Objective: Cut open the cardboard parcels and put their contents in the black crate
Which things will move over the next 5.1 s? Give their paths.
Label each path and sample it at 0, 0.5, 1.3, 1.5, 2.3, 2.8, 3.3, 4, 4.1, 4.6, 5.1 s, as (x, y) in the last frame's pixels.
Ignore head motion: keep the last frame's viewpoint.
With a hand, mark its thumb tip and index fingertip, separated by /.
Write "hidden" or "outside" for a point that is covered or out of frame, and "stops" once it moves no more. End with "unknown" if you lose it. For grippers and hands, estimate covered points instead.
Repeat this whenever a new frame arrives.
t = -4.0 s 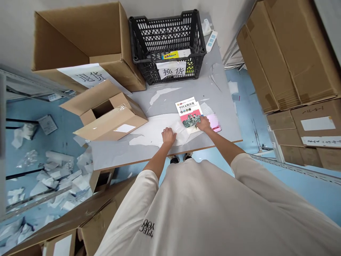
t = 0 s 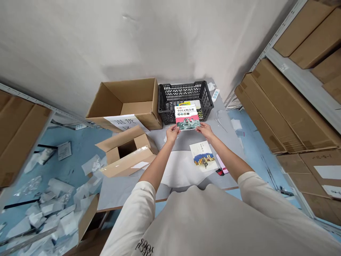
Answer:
book with white, red and green cover: (187, 117) (181, 104) stops
white book with blue and yellow picture: (204, 157) (204, 157) (202, 155) (202, 156) (201, 149) (195, 133) (188, 128) (181, 125) (177, 129) (184, 137) (181, 134)
left hand: (180, 125)/(177, 125) (179, 126)/(174, 119) (193, 156)/(194, 155) (194, 164)/(195, 163) (196, 159)/(195, 159) (187, 145)/(185, 145) (184, 143)/(178, 136) (182, 131)/(182, 131) (182, 129)/(182, 131) (177, 140)/(177, 142) (185, 141)/(185, 141)
right hand: (194, 127)/(197, 124) (193, 124)/(195, 120) (210, 154)/(211, 152) (211, 159)/(211, 154) (211, 152)/(209, 149) (206, 141)/(205, 138) (199, 142)/(199, 138) (193, 139)/(190, 134) (190, 143)/(186, 139) (194, 140)/(195, 140) (188, 147)/(188, 144)

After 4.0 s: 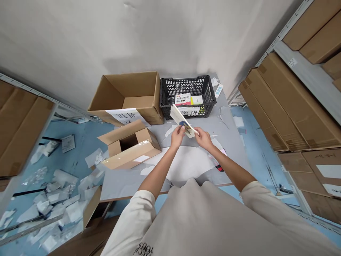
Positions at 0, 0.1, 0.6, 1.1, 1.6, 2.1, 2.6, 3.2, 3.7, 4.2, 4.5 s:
white book with blue and yellow picture: (183, 121) (178, 124) (185, 133) (182, 130) (185, 136) (191, 127) (189, 111) (182, 100) stops
left hand: (183, 127)/(183, 126) (183, 125)/(183, 127) (178, 135)/(178, 137) (186, 136)/(186, 137) (177, 137)/(177, 140) (186, 142)/(182, 142) (184, 119)/(181, 123) (179, 128)/(177, 125) (182, 149)/(179, 146) (189, 167)/(185, 165) (192, 168)/(188, 165)
right hand: (194, 134)/(192, 130) (191, 138)/(188, 134) (195, 136)/(196, 135) (189, 142)/(189, 139) (196, 144)/(196, 138) (202, 135)/(202, 133) (198, 119)/(200, 118) (198, 123)/(199, 122) (207, 149)/(206, 147) (204, 161)/(202, 159) (200, 163)/(199, 157)

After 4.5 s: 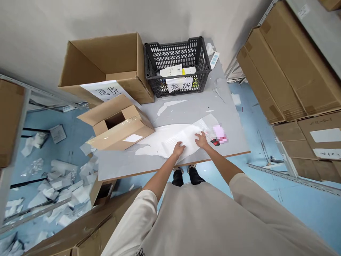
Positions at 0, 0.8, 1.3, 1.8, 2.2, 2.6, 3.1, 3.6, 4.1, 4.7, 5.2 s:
white foam wrapping sheet: (186, 140) (193, 135) (184, 135) (182, 134) (166, 123) (123, 107) (120, 120) (123, 126) (123, 125) (121, 123) (117, 130)
small opened cardboard box: (117, 124) (117, 124) (117, 124) (117, 124) (117, 124) (117, 124) (117, 124) (127, 127) (134, 126) stops
left hand: (187, 145)/(182, 143) (187, 138)/(183, 140) (184, 131)/(184, 132) (180, 134)/(180, 132) (173, 130)/(171, 130) (138, 124)/(132, 116) (114, 122)/(110, 120) (122, 133)/(124, 130) (118, 132)/(116, 124) (112, 145)/(100, 141) (112, 158)/(108, 154)
right hand: (195, 140)/(194, 135) (193, 143)/(189, 138) (187, 134)/(186, 130) (186, 130)/(182, 130) (174, 126)/(174, 123) (141, 120)/(138, 120) (119, 117)/(118, 118) (127, 124)/(121, 121) (126, 127)/(125, 122) (148, 125)/(149, 117) (147, 129)/(145, 123)

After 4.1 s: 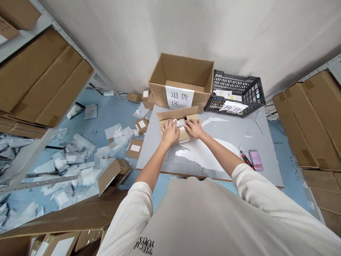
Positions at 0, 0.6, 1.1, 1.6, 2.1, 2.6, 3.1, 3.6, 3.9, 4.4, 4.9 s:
white foam wrapping sheet: (181, 124) (179, 122) (180, 126) (139, 144) (94, 172) hidden hidden hidden hidden hidden hidden
small opened cardboard box: (180, 127) (179, 127) (180, 130) (142, 147) (98, 170) (115, 145) stops
left hand: (180, 129)/(178, 121) (167, 138)/(158, 131) (169, 149)/(167, 144) (136, 175)/(130, 170) (98, 197)/(87, 191) (108, 219)/(101, 213) outside outside outside outside outside
right hand: (184, 126)/(182, 122) (200, 130)/(200, 124) (203, 133)/(200, 128) (171, 144)/(168, 138) (126, 163)/(124, 155) (131, 183)/(127, 184) (113, 230)/(108, 235) outside outside outside outside

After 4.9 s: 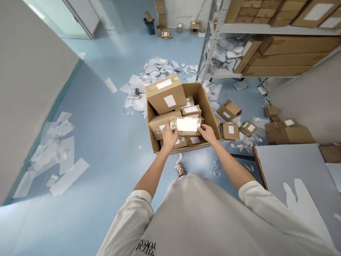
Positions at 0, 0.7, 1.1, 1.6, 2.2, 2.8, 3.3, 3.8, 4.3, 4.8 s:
small taped parcel with white label: (186, 126) (273, 150) (303, 176) (310, 184) (309, 185) (318, 195) stops
larger cardboard parcel with white labels: (161, 124) (161, 124) (161, 124) (161, 124) (161, 124) (161, 124) (161, 124) (161, 124) (169, 125) (172, 123)
left hand: (175, 130)/(170, 120) (256, 147)/(258, 132) (288, 167)/(295, 156) (301, 173)/(308, 168) (302, 173)/(309, 170) (281, 170)/(286, 163) (231, 149)/(232, 140) (180, 135)/(178, 127) (160, 131)/(156, 125) (164, 129)/(157, 120)

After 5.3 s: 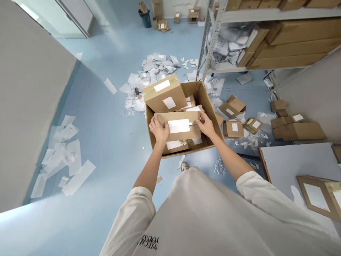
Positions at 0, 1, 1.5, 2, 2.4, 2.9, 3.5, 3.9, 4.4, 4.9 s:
larger cardboard parcel with white labels: (178, 126) (277, 161) (289, 162) (303, 173) (310, 176) (312, 181) stops
medium taped parcel with white label: (175, 146) (175, 146) (175, 146) (175, 146) (175, 146) (175, 146) (175, 146) (175, 143) (180, 142) (180, 141)
left hand: (166, 124)/(157, 114) (271, 152)/(276, 139) (285, 151)/(290, 143) (294, 160)/(302, 153) (279, 159)/(286, 152) (241, 154)/(244, 145) (189, 143)/(189, 135) (173, 145)/(171, 139) stops
right hand: (197, 121)/(198, 111) (305, 175)/(314, 166) (316, 176)/(322, 170) (324, 182)/(324, 177) (317, 182)/(314, 175) (275, 163)/(271, 156) (209, 141)/(205, 138) (188, 143)/(184, 141) (190, 144)/(190, 142) (191, 140)/(190, 138)

